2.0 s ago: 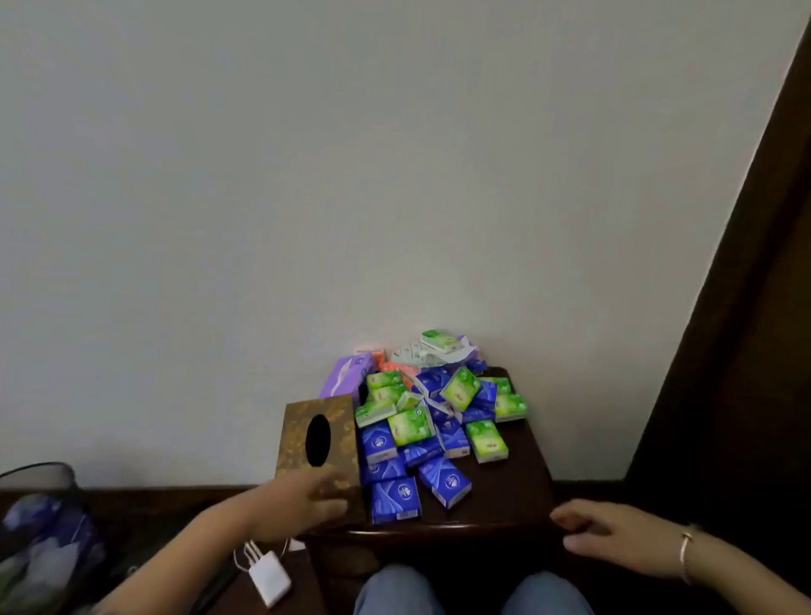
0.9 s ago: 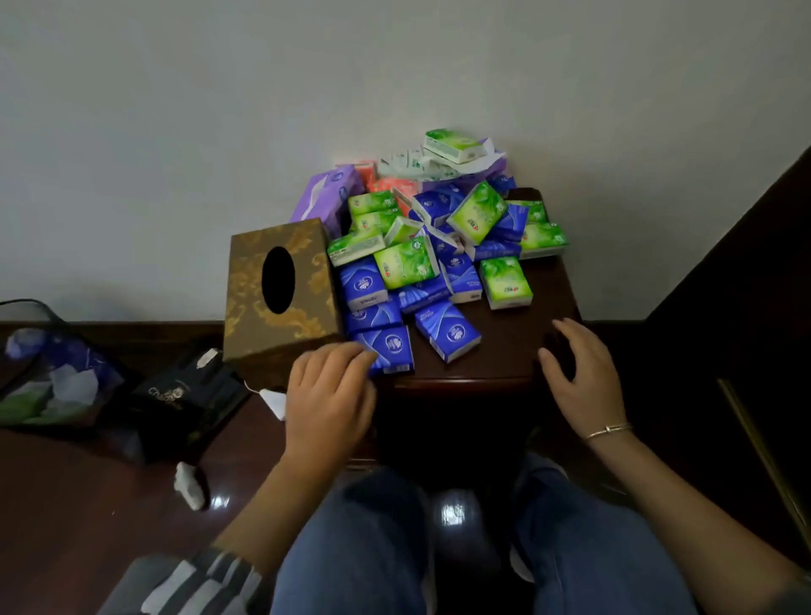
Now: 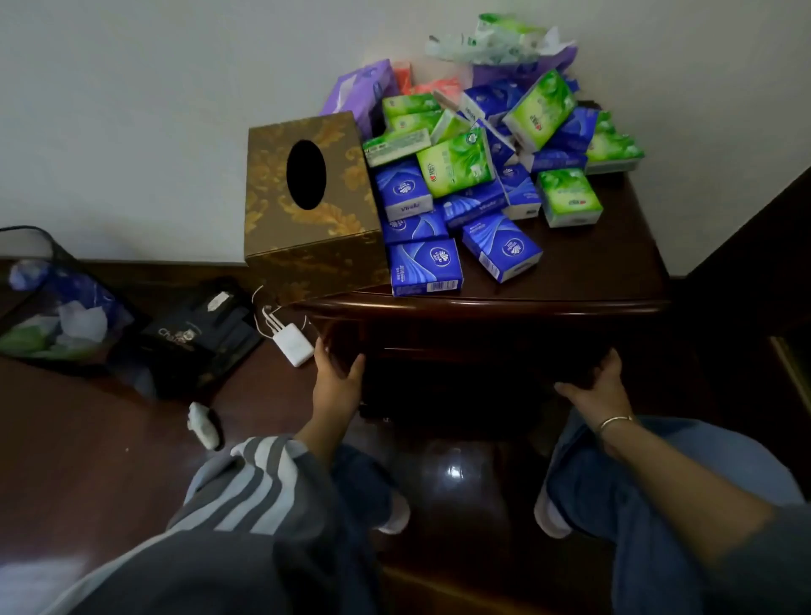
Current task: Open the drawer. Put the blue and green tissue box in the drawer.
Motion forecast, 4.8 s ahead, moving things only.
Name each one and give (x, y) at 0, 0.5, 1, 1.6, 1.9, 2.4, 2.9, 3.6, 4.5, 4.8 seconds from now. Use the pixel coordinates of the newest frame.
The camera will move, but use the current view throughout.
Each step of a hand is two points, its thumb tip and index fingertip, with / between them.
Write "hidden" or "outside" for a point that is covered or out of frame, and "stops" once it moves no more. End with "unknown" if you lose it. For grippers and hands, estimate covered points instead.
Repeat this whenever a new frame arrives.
dark wooden drawer: (469, 359) (460, 377) (462, 378) (459, 423) (467, 431) stops
blue tissue pack: (424, 266) (424, 266) (424, 266) (424, 266) (424, 266) (440, 261) (452, 281) hidden hidden hidden
blue tissue pack: (502, 246) (502, 246) (502, 246) (502, 246) (502, 246) (500, 241) (550, 236) (428, 253) (487, 208) (473, 219)
green tissue pack: (569, 197) (569, 197) (569, 197) (569, 197) (569, 197) (569, 197) (569, 197) (569, 197) (608, 82) (551, 91)
left hand: (361, 353)/(324, 332) (345, 405)/(322, 391) (416, 406)/(400, 405) (402, 454)/(375, 496) (393, 387)/(389, 416) (461, 279)/(433, 228) (483, 279)/(437, 258) (460, 225)/(438, 226) (525, 189)/(488, 196) (510, 201)/(476, 208)
right hand: (555, 387)/(601, 345) (580, 431)/(604, 396) (527, 434)/(527, 410) (526, 480)/(551, 518) (567, 410)/(560, 413) (499, 277)/(515, 232) (541, 267)/(575, 223) (564, 237)/(555, 213) (582, 100)/(591, 95) (515, 112)/(547, 105)

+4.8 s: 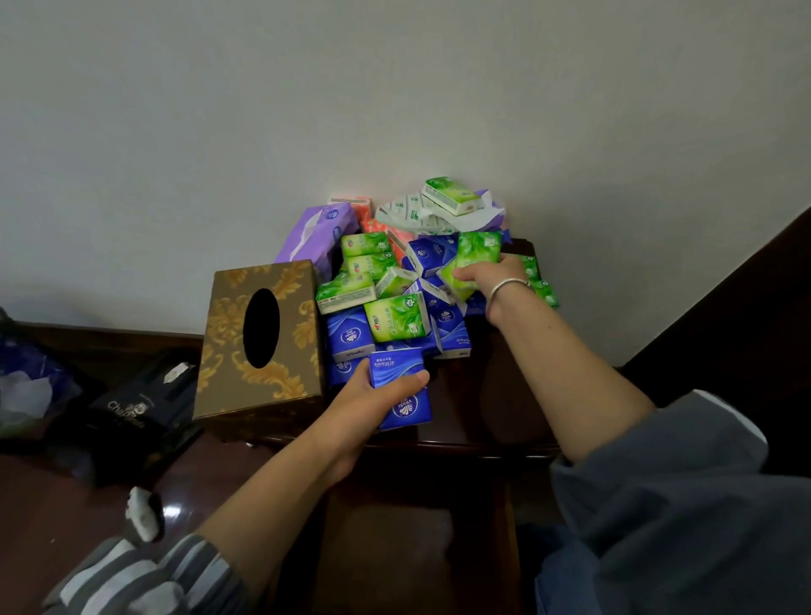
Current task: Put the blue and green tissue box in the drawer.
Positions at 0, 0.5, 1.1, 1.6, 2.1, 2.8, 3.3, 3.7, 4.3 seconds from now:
blue tissue pack: (400, 388) (390, 400) (309, 583) (341, 584) (330, 596) (296, 589) stops
green tissue pack: (479, 256) (492, 250) (536, 522) (505, 565) (471, 551) (336, 492) (333, 512) (316, 522) (314, 525)
green tissue pack: (455, 278) (459, 275) (487, 550) (464, 588) (434, 571) (315, 522) (316, 526) hidden hidden
left hand: (430, 378)/(410, 361) (421, 391)/(403, 374) (332, 550)/(323, 534) (354, 565)/(334, 542) (332, 565)/(343, 540) (283, 537)/(292, 526) (278, 538)/(294, 527) stops
right hand: (448, 273)/(478, 261) (455, 268)/(476, 260) (525, 537)/(493, 506) (489, 583)/(476, 549) (455, 569)/(449, 536) (315, 514)/(323, 498) (331, 512)/(336, 509) (323, 504)/(320, 517) (334, 528)/(299, 564)

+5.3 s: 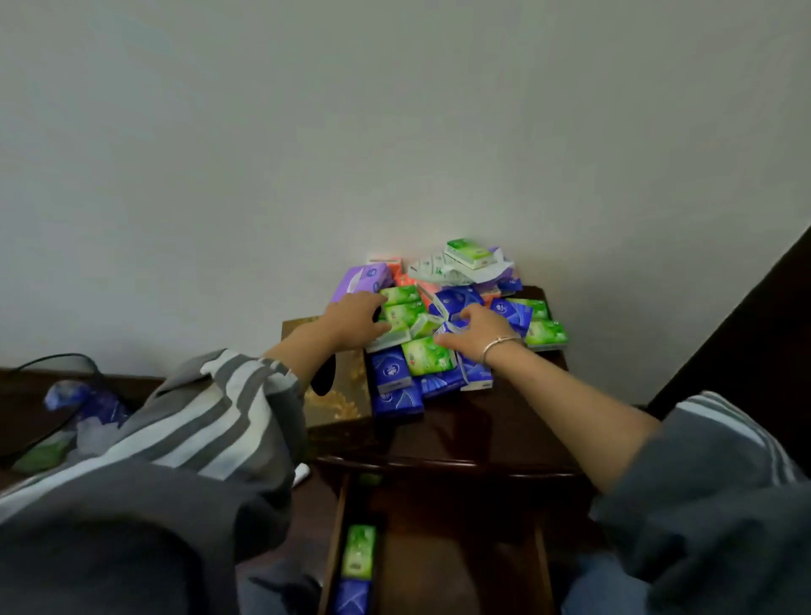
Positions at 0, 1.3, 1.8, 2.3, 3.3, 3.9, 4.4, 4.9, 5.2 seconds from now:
green tissue pack: (427, 355) (426, 339) (287, 366) (306, 364) (296, 369) (296, 369) (330, 479) (323, 568) (312, 558)
green tissue pack: (388, 336) (403, 373) hidden hidden hidden hidden hidden hidden hidden
blue tissue pack: (442, 382) (442, 382) (442, 382) (439, 379) hidden hidden (468, 458) (417, 582) outside
blue tissue pack: (390, 369) (390, 369) (390, 369) (390, 369) (390, 356) (385, 354) (503, 439) (437, 578) (404, 590)
left hand: (390, 323)/(384, 303) (386, 324)/(416, 325) (298, 345)/(298, 344) (314, 345)/(314, 344) (292, 350)/(307, 344) (290, 348)/(305, 343) (348, 467)/(357, 442) (336, 546)/(339, 544) (322, 536)/(322, 532)
right hand: (432, 340)/(459, 321) (442, 350)/(450, 355) (417, 389)/(430, 386) (442, 379)/(470, 369) (383, 365)/(411, 368) (377, 358)/(396, 361) (498, 461)/(496, 449) (436, 580)/(438, 584) (397, 605)/(399, 603)

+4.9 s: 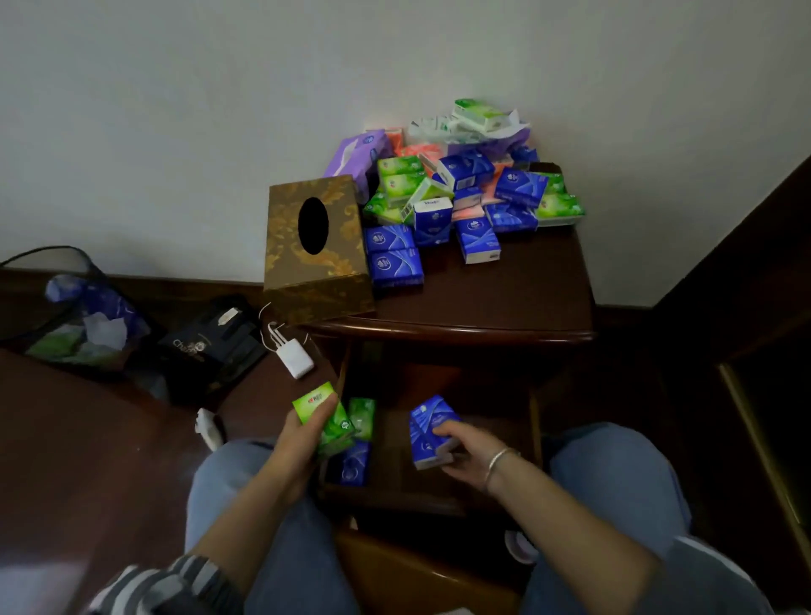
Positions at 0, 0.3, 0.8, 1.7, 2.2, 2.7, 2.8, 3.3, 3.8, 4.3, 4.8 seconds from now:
green tissue pack: (324, 418) (313, 412) (320, 414) (324, 417) (375, 425) (394, 409) (390, 420) stops
blue tissue pack: (418, 428) (398, 475) (405, 484) hidden hidden hidden hidden hidden hidden hidden hidden
blue tissue pack: (433, 430) (403, 447) (399, 460) (385, 467) stops
left hand: (336, 398)/(340, 401) (322, 392)/(323, 393) (328, 394)/(331, 395) (331, 397)/(333, 402) (378, 398)/(361, 396) (351, 411)/(349, 417) (350, 413)/(349, 416) (347, 413)/(349, 412) (346, 416)/(350, 415) (387, 392)/(389, 361) (446, 224)/(418, 159)
right hand: (433, 432)/(434, 435) (395, 457)/(397, 458) (401, 457)/(415, 451) (392, 458)/(386, 457) (381, 406)/(374, 409) (397, 399)/(399, 396) (393, 414)/(403, 403) (391, 414)/(392, 419) (400, 390)/(390, 410) (473, 370)/(462, 372) (509, 271)/(543, 240)

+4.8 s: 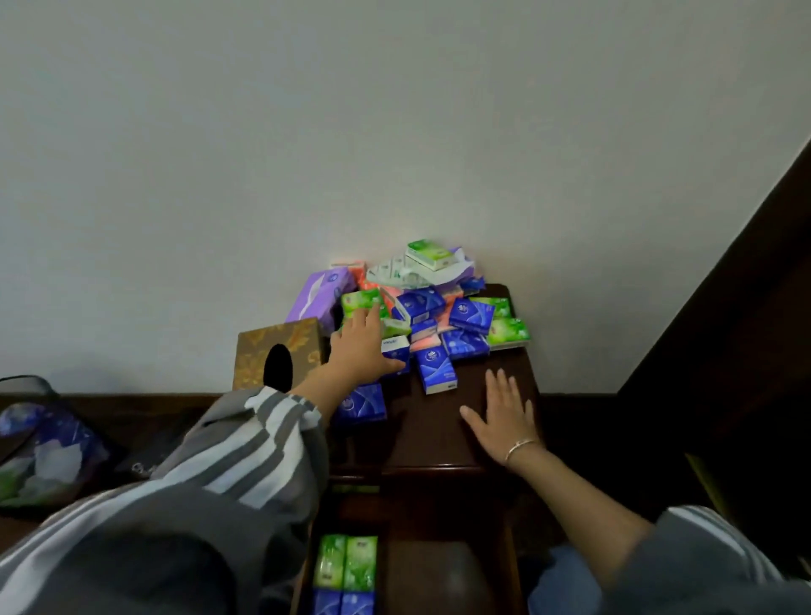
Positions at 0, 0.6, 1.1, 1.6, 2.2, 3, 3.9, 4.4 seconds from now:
blue tissue pack: (395, 354) (378, 335) (332, 340) (330, 341) (332, 342) (333, 342) (319, 593) (325, 560)
green tissue pack: (394, 328) (365, 313) (315, 326) (311, 326) (313, 326) (314, 327) (292, 578) (301, 554)
blue tissue pack: (471, 316) (471, 316) (471, 316) (468, 329) (465, 330) (480, 321) (404, 607) (394, 614)
green tissue pack: (507, 332) (507, 332) (507, 332) (499, 336) (494, 345) (492, 347) outside (415, 598)
left hand: (402, 363)/(373, 304) (381, 332)/(360, 315) (325, 335)/(309, 336) (324, 335)/(304, 333) (328, 336)/(307, 334) (330, 336)/(307, 334) (315, 583)/(299, 583) (319, 549)/(304, 555)
right hand: (464, 403)/(493, 369) (479, 406)/(484, 383) (478, 311)/(514, 318) (473, 334)/(497, 320) (482, 335)/(487, 334) (473, 327)/(490, 324) outside/(422, 588) outside/(406, 583)

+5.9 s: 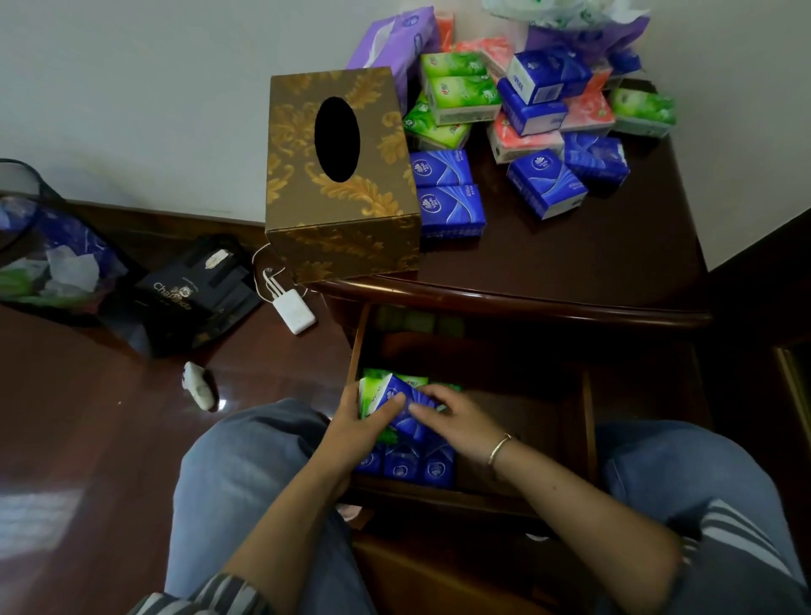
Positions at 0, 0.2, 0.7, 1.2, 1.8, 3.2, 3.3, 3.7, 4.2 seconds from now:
blue tissue pack: (403, 407) (425, 422) (438, 458) (438, 453) (438, 453) (438, 453) (438, 453) hidden hidden
green tissue pack: (374, 403) (383, 416) (366, 408) (407, 424) (441, 405) (451, 400) stops
blue tissue pack: (451, 211) (451, 211) (451, 211) (451, 211) (451, 211) (496, 223) (500, 225) (497, 224) (515, 220)
blue tissue pack: (441, 167) (441, 167) (441, 167) (441, 167) (441, 167) (472, 182) (478, 183) (470, 188) (496, 187)
blue tissue pack: (546, 184) (546, 184) (546, 184) (546, 184) (546, 184) (586, 217) (596, 221) (607, 218) (607, 218)
left hand: (399, 394)/(382, 384) (395, 387)/(392, 390) (360, 384)/(363, 389) (399, 404)/(394, 406) (365, 412)/(360, 408) (510, 246)/(476, 179) (526, 245)/(479, 171) (523, 235)/(461, 170) (535, 230)/(483, 151)
right hand: (409, 403)/(408, 398) (427, 430)/(431, 424) (431, 463)/(454, 467) (415, 426)/(417, 414) (437, 415)/(439, 420) (595, 258)/(582, 215) (607, 265)/(593, 218) (675, 133)/(678, 104) (632, 134)/(659, 107)

